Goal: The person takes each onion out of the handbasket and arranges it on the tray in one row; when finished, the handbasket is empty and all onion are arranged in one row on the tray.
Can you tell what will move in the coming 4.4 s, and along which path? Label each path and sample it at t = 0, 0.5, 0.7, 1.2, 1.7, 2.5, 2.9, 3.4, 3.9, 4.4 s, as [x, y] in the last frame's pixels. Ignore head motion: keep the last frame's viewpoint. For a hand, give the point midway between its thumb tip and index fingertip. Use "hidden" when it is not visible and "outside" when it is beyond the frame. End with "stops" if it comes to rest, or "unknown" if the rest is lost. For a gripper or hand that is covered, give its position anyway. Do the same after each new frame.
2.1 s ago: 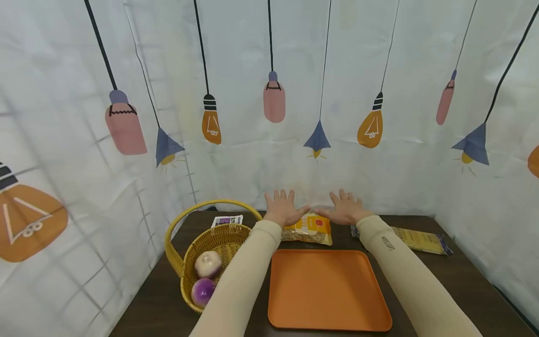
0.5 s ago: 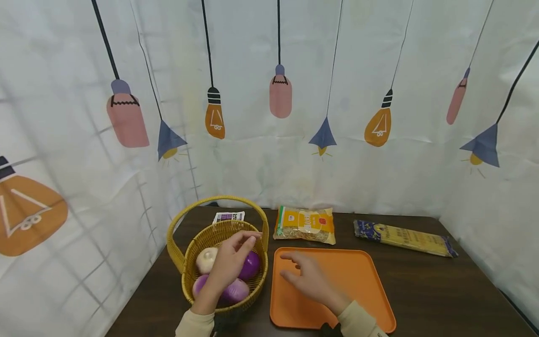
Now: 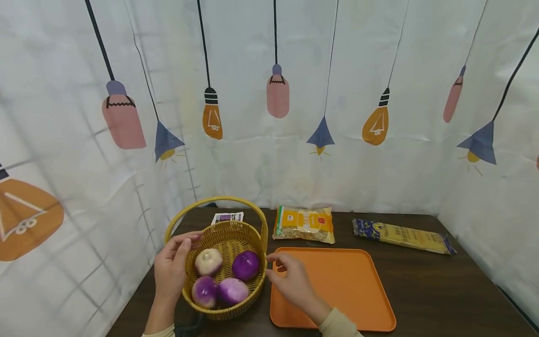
deep purple onion: [246, 265] [246, 265] [246, 265] [246, 265] [246, 262] [237, 265] [236, 265] [236, 264] [236, 255] [244, 258]
left hand: [181, 240] [154, 242] [164, 246] [179, 255] [180, 258] stops
right hand: [257, 268] [241, 269] [241, 265] [239, 258] [232, 254] [224, 263] [226, 263] [224, 266] [225, 252] [227, 254]

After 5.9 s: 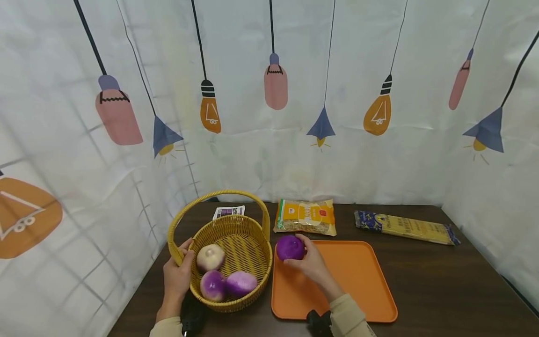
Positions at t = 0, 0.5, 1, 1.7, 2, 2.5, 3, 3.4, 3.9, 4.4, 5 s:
purple onion with pale end: [241, 285] [241, 285] [241, 285] [241, 285] [241, 285] [241, 285] [241, 285] [241, 285] [238, 287] [237, 286] [245, 265]
right hand: [282, 250] [278, 259] [278, 260] [279, 260] [280, 253] [254, 258] [229, 269] [220, 272] [220, 283] [221, 291] [229, 267]

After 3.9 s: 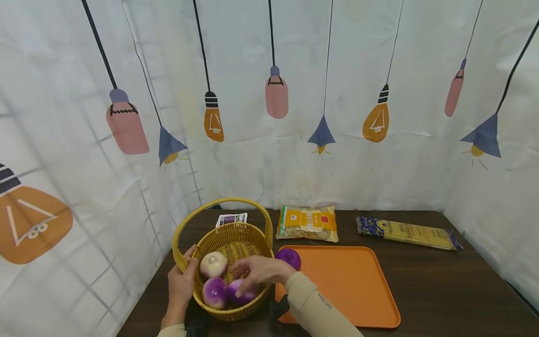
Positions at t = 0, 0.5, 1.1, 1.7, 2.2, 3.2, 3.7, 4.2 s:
purple onion with pale end: [242, 292] [240, 292] [248, 270] [253, 267] [263, 262] [273, 267] [283, 265] [298, 257]
right hand: [223, 288] [225, 296] [232, 272] [240, 266] [250, 260] [262, 268] [271, 267] [290, 257]

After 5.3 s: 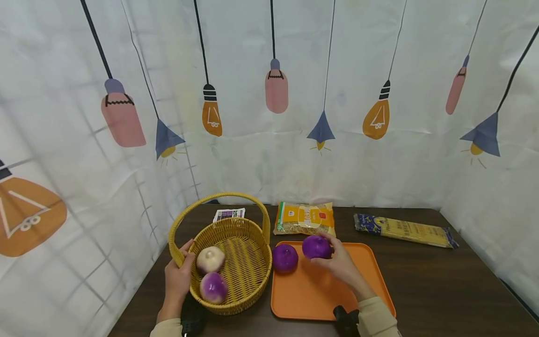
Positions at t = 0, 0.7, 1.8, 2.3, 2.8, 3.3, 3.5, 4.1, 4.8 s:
purple onion with pale end: [317, 249] [316, 254] [312, 260] stops
right hand: [307, 248] [308, 256] [305, 261] [305, 261] [306, 261] [309, 255] [314, 247] [287, 252] [245, 261]

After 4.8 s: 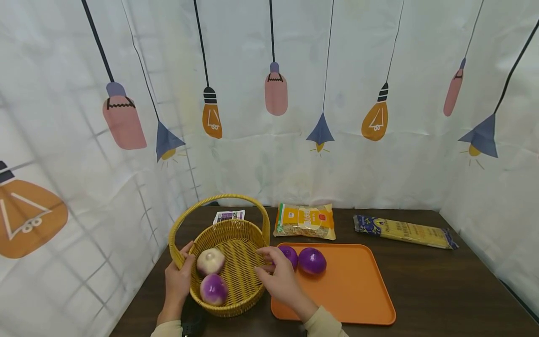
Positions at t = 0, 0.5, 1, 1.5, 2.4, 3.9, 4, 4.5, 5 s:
purple and white onion: [214, 290] [214, 290] [214, 290] [214, 289] [213, 289] [221, 281] [224, 279] [243, 267] [259, 262]
right hand: [245, 262] [223, 270] [212, 271] [204, 284] [202, 292] [207, 283] [210, 281] [232, 266] [246, 260]

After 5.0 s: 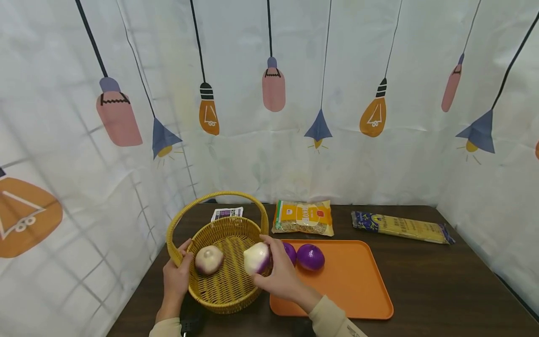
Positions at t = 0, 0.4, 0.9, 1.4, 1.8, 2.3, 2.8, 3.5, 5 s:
purple and white onion: [258, 259] [265, 259] [271, 260] [279, 263] [296, 265] [308, 263] [326, 256] [341, 254] [339, 260]
right hand: [245, 258] [253, 260] [260, 263] [267, 266] [285, 267] [299, 264] [317, 255] [334, 254] [335, 261]

